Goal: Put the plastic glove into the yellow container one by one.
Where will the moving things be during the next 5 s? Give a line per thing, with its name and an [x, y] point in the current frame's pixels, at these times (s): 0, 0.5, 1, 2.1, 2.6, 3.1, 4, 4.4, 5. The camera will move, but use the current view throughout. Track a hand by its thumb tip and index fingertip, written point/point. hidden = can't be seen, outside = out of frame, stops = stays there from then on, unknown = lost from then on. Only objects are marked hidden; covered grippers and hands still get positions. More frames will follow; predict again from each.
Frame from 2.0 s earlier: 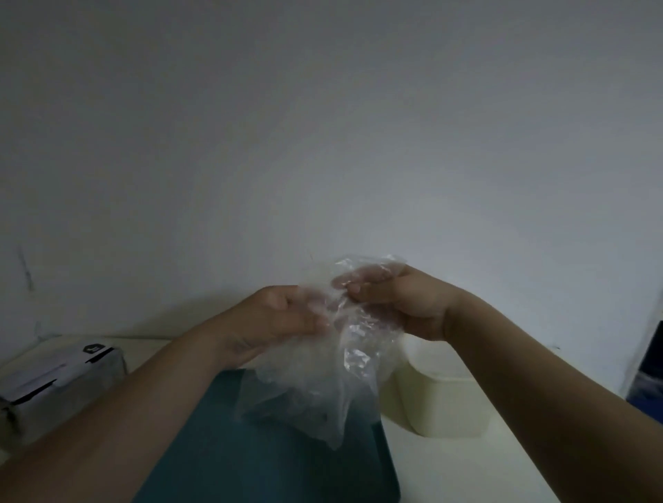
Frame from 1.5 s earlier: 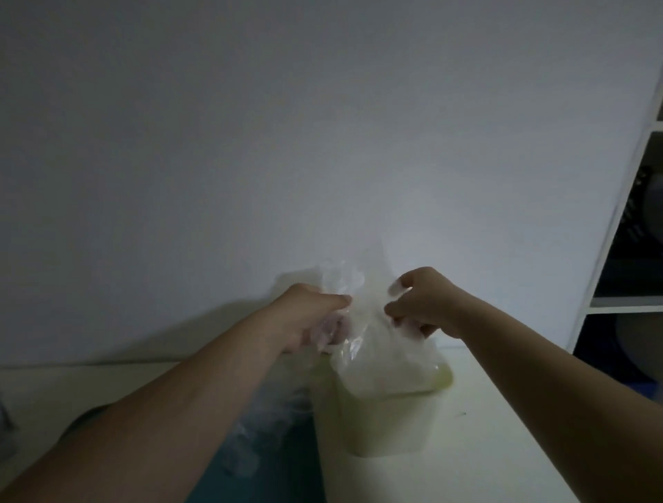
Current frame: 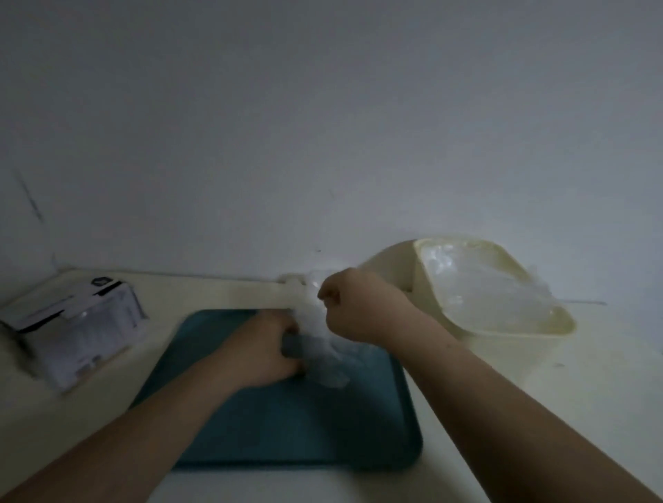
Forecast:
clear plastic glove: [323, 347] [316, 332] [306, 301] [311, 329] [334, 289] [361, 267] [344, 327] [285, 367] [283, 355]
clear plastic glove: hidden hidden hidden hidden hidden [326, 315] [293, 286] [267, 272] [250, 301]
left hand: [310, 359]/[301, 349] [307, 315]/[293, 317] [273, 265]/[274, 275] [293, 296]/[291, 311] [280, 305]/[279, 316] [287, 335]/[282, 348] [269, 254]/[278, 246] [254, 243]/[247, 243] [245, 265]/[251, 267]
right hand: [334, 308]/[318, 299] [299, 324]/[300, 330] [316, 295]/[315, 304] [318, 277]/[314, 291] [355, 251]/[341, 263] [388, 230]/[372, 232] [330, 268]/[328, 292] [270, 326]/[267, 337] [297, 283]/[279, 303]

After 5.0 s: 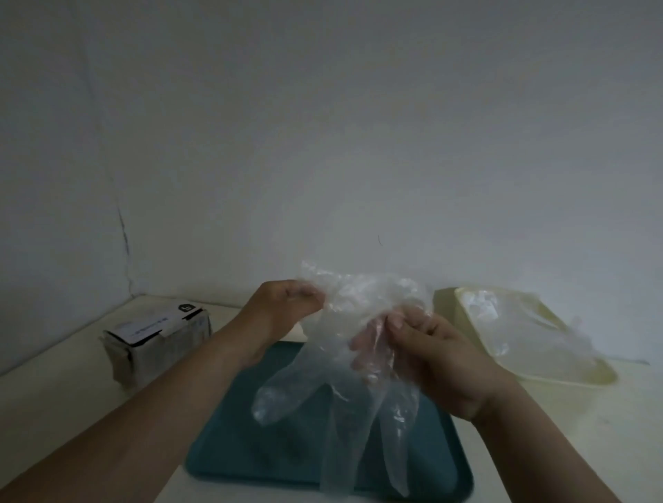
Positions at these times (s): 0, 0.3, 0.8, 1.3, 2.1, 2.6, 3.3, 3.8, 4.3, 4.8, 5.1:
clear plastic glove: [368, 379] [361, 390] [354, 380] [389, 331] [524, 325] [532, 337] [498, 329] hidden hidden hidden hidden
clear plastic glove: [331, 332] [335, 364] [338, 370] [382, 330] [526, 324] [537, 335] [503, 329] hidden hidden hidden hidden
clear plastic glove: hidden hidden hidden hidden hidden hidden hidden [398, 347] [358, 348] [356, 336] [359, 335]
left hand: [321, 301]/[328, 303] [335, 315]/[338, 317] [351, 324]/[354, 307] [344, 339]/[336, 346] [479, 301]/[481, 306] [510, 336]/[521, 327] [474, 335]/[493, 332] [359, 385]/[354, 394] [345, 361]/[354, 364] [342, 332]/[342, 311] [338, 317]/[337, 320]
right hand: [382, 318]/[366, 334] [365, 350]/[358, 353] [358, 329]/[358, 339] [399, 272]/[402, 292] [523, 293]/[532, 266] [519, 293]/[522, 260] [487, 358]/[490, 348] [433, 322]/[414, 309] [356, 386]/[354, 366] [375, 327]/[375, 342] [396, 289]/[363, 331]

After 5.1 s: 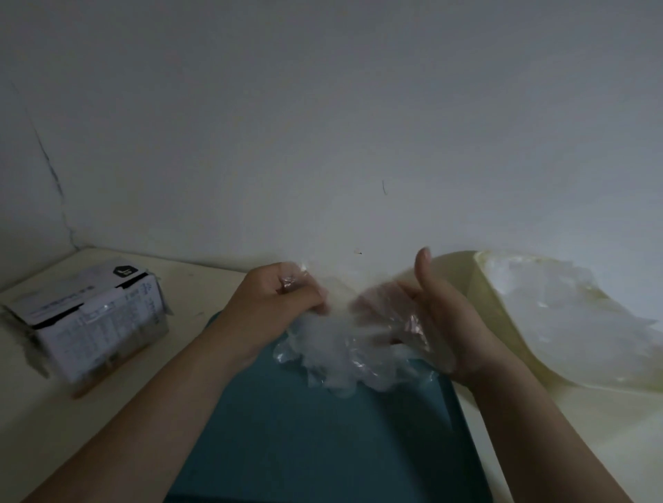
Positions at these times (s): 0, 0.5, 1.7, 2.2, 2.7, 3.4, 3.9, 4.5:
clear plastic glove: [352, 322] [323, 317] [398, 289] [426, 252] [435, 249] [399, 432] [392, 435] [391, 346]
clear plastic glove: hidden hidden [358, 349] [339, 313] [298, 313] [303, 383] [341, 408] [373, 345]
left hand: [325, 291]/[323, 295] [287, 263]/[288, 270] [316, 347]/[320, 350] [311, 290]/[309, 292] [356, 236]/[342, 221] [334, 309]/[369, 286] [373, 330]/[384, 273] [296, 358]/[297, 341]
right hand: [408, 259]/[358, 310] [403, 291]/[392, 306] [427, 258]/[423, 279] [479, 225]/[462, 223] [476, 191]/[457, 218] [388, 299]/[367, 322] [372, 336]/[348, 341] [432, 280]/[403, 287]

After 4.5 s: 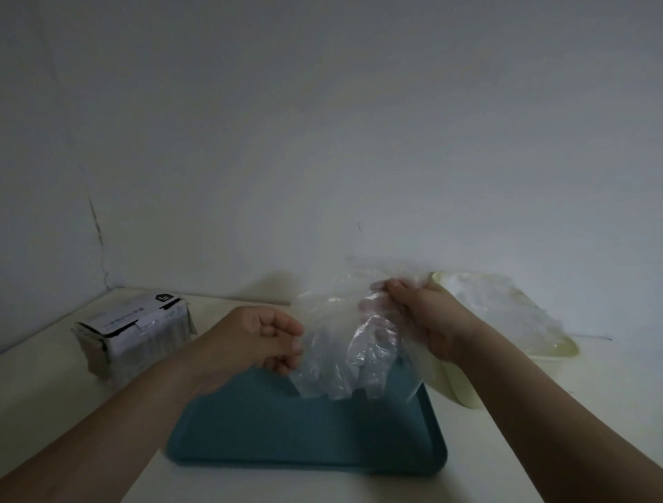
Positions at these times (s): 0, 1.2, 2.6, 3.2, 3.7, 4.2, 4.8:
clear plastic glove: [363, 332] [491, 315] hidden hidden hidden hidden hidden
clear plastic glove: [352, 337] [491, 315] hidden hidden hidden hidden hidden
clear plastic glove: hidden hidden [356, 353] [328, 352] [319, 327] stops
left hand: [297, 346]/[298, 336] [459, 298]/[454, 284] [341, 374]/[339, 352] [321, 339]/[325, 345] [322, 302]/[331, 309] [301, 311]/[304, 317] [317, 330]/[322, 335]
right hand: [390, 287]/[372, 294] [493, 268]/[493, 274] [394, 298]/[391, 286] [333, 385]/[325, 316] [340, 310]/[352, 330] [378, 290]/[372, 309] [340, 314]/[336, 326]

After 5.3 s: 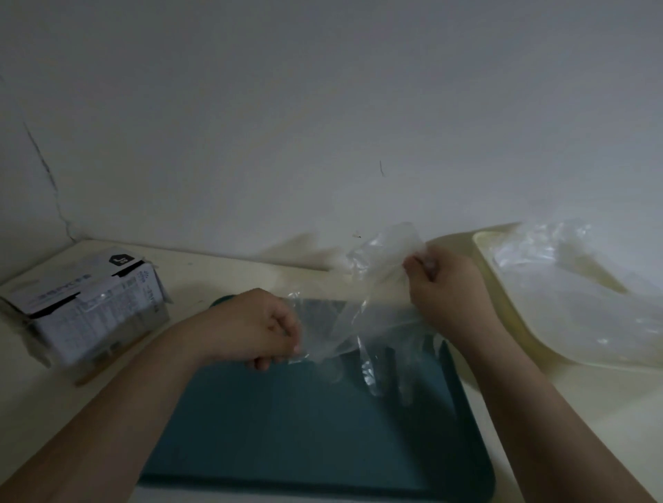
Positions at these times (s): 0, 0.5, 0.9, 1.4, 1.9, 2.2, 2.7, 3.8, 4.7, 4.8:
clear plastic glove: [378, 301] [394, 394] [399, 407] [379, 410] [400, 421] [392, 399] [370, 368] [354, 369] [570, 279] [574, 281]
clear plastic glove: [321, 332] [316, 352] [310, 351] [300, 318] [313, 359] [331, 347] [361, 355] [355, 363] [568, 278] [576, 281]
left hand: [298, 346]/[298, 343] [306, 315]/[310, 313] [307, 347]/[295, 338] [315, 286]/[310, 267] [376, 300]/[380, 280] [328, 254]/[328, 254] [325, 273]/[345, 281] [331, 259]/[372, 286] [531, 251]/[523, 266] [518, 256]/[512, 267]
right hand: [411, 260]/[421, 286] [372, 337]/[383, 361] [369, 374]/[380, 389] [357, 348]/[345, 345] [349, 331]/[348, 326] [382, 319]/[410, 336] [393, 307]/[386, 319] [374, 284]/[367, 294] [588, 223]/[600, 235] [592, 216]/[594, 212]

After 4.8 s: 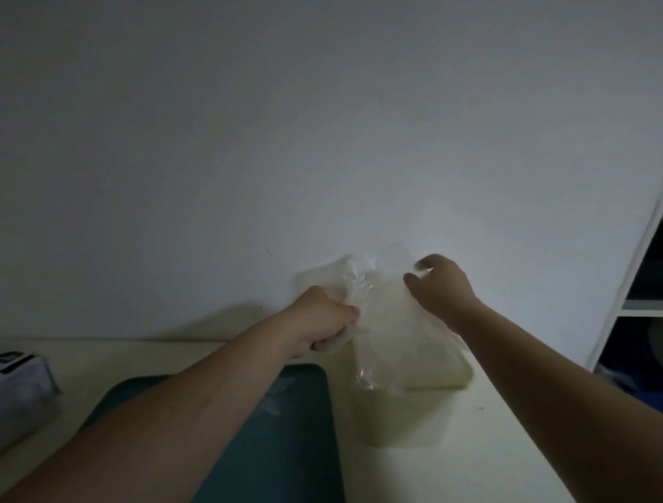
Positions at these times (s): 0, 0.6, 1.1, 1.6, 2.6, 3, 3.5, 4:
clear plastic glove: [276, 394] [276, 394] [276, 394] [215, 405] [194, 456] [192, 452] [253, 348] [394, 321]
left hand: [356, 312]/[346, 321] [334, 322]/[335, 322] [248, 380]/[246, 373] [221, 398]/[192, 423] [211, 369]/[172, 391] [199, 420]/[194, 420] [237, 313]/[242, 313] [353, 311]/[352, 284]
right hand: [407, 276]/[414, 273] [359, 361]/[362, 343] [319, 326]/[322, 327] [261, 387]/[253, 368] [219, 414]/[211, 405] [220, 401]/[237, 362] [282, 274]/[284, 291] [392, 259]/[412, 248]

